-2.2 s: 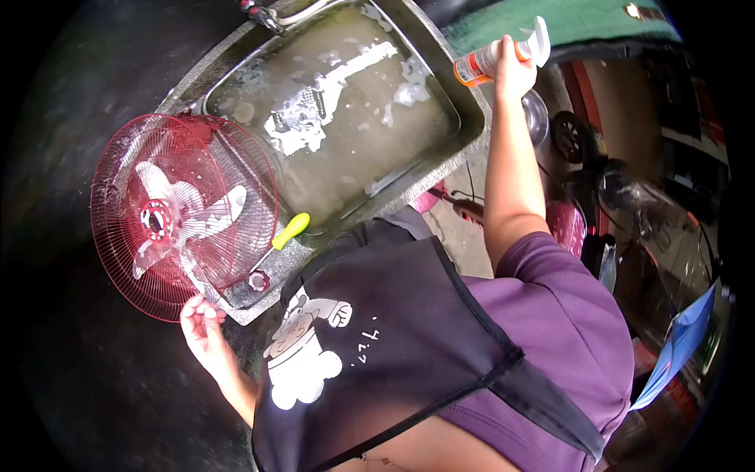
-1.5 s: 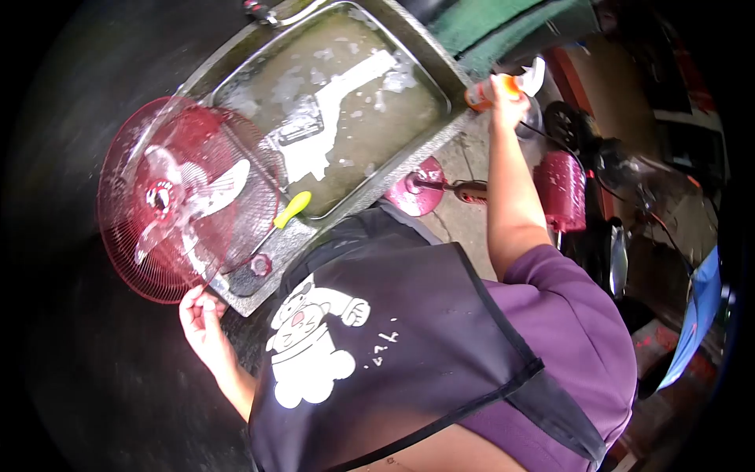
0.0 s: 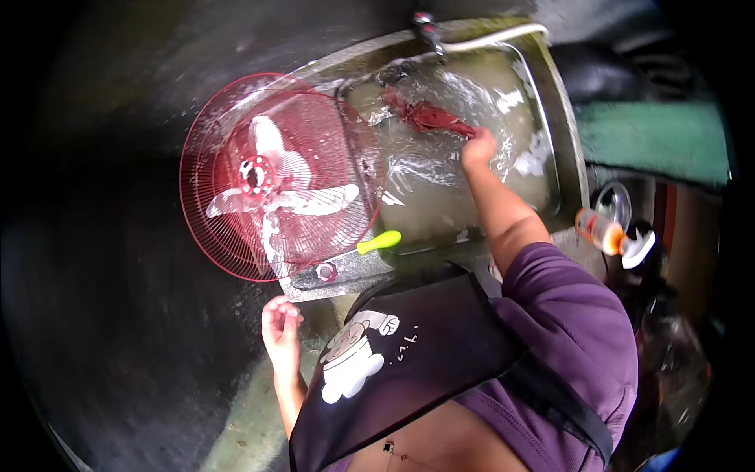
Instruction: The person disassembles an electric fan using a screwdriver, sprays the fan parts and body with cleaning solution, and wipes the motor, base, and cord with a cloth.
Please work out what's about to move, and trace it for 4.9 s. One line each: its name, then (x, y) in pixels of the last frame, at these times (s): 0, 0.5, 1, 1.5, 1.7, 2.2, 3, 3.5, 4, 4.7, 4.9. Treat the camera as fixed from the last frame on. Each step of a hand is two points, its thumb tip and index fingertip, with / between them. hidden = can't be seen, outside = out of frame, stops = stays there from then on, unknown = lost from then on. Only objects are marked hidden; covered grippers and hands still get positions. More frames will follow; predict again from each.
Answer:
red cloth: (433, 117) (449, 170) (457, 181) (458, 182) (445, 181) (453, 189) (450, 198) (445, 193) (445, 178) (445, 195) (448, 207)
left hand: (296, 309)/(288, 297) (445, 204)/(434, 187) (450, 168)/(462, 176) (443, 178)/(448, 176) (447, 167)/(459, 169) (444, 182)/(446, 177) (424, 170)/(425, 173) (447, 184)/(460, 188) (438, 181)/(444, 178) (430, 175)/(443, 181) (446, 184)/(451, 189)
right hand: (473, 138)/(471, 135) (469, 172)/(468, 170) (444, 201)/(445, 191) (465, 181)/(471, 169) (429, 191)/(435, 181) (462, 186)/(462, 188) (469, 198)/(471, 193) (428, 207)/(432, 200) (431, 201)/(430, 193) (427, 201)/(428, 197) (469, 188)/(471, 188)

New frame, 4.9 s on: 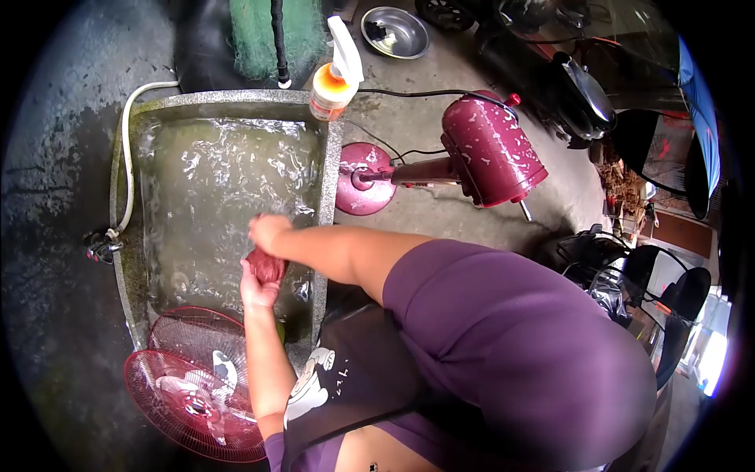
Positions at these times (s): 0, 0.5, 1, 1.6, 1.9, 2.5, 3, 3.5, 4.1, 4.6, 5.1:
red cloth: (265, 263) (243, 259) (257, 265) (252, 273) (226, 283) (217, 282) (280, 282) (284, 335) (484, 296) (557, 247) (563, 233)
left hand: (243, 258)/(254, 249) (243, 265)/(253, 252) (252, 267)/(258, 257) (239, 266)/(257, 258) (218, 284)/(236, 269) (224, 291)/(239, 291) (286, 287)/(280, 290) (267, 333)/(274, 316) (497, 323)/(489, 291) (555, 277)/(539, 247) (539, 270)/(536, 248)
right hand: (249, 239)/(255, 232) (243, 293)/(246, 286) (249, 300)/(248, 293) (269, 313)/(263, 313) (215, 277)/(211, 272) (192, 284)/(193, 274) (255, 276)/(258, 270) (330, 338)/(309, 324) (491, 315)/(487, 291) (580, 232)/(574, 224) (577, 203)/(564, 206)

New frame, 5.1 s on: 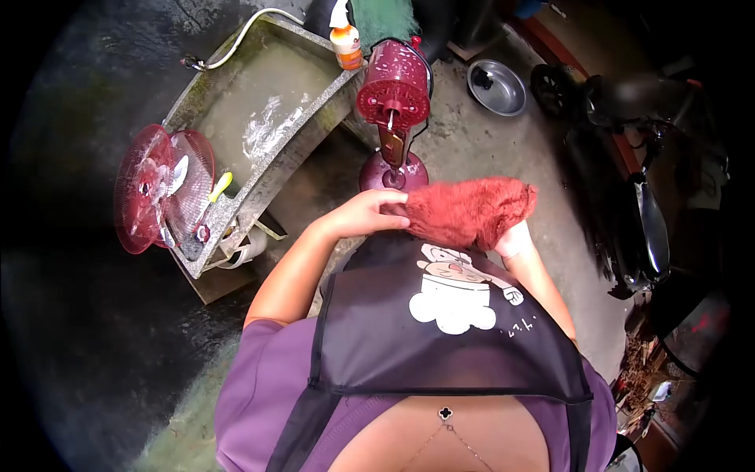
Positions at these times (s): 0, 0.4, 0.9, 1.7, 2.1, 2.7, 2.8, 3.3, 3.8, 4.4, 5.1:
red cloth: (466, 211) (505, 141) (440, 83) (409, 25) (474, 9) outside outside outside (568, 41) (523, 75) (478, 57)
black power cord: (429, 80) (429, 80) (429, 80) (418, 34) (498, 23) (550, 54) (539, 36) (519, 20) (555, 72) (542, 121) (535, 192)
left hand: (408, 226)/(421, 206) (365, 193)/(366, 181) (400, 309)/(404, 307) (461, 306)/(458, 303) (461, 275)/(452, 273) (507, 190)/(474, 189) (508, 180)/(473, 175) (496, 164)/(491, 168) (546, 86)/(535, 93) (585, 179)/(588, 198) outside
right hand: (501, 189)/(480, 182) (522, 123)/(496, 119) (431, 63)/(422, 82) (390, 9)/(369, 25) (467, 0)/(432, 2) outside outside outside (565, 36)/(555, 33) (523, 69)/(517, 68) (479, 44)/(469, 45)

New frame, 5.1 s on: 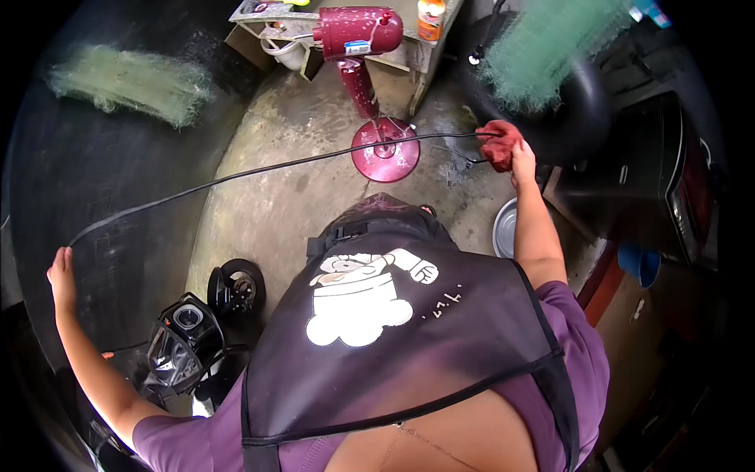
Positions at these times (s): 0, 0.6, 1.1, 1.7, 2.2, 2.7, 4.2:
red cloth: (499, 144) (347, 135) (447, 155) (528, 130) (436, 160) (354, 178) (417, 151)
black power cord: (283, 165) (291, 291) (284, 161) (226, 151) (235, 202) hidden (362, 167)
left hand: (68, 248)/(68, 250) (364, 157)/(360, 128) (159, 194)/(152, 196) (70, 304)/(65, 299) (180, 199)/(193, 209) (322, 187)/(308, 160) (328, 177)/(327, 158)
right hand: (514, 139)/(509, 133) (359, 132)/(361, 103) (467, 151)/(475, 143) (553, 123)/(541, 112) (412, 142)/(409, 142) (327, 212)/(310, 193) (400, 141)/(401, 138)

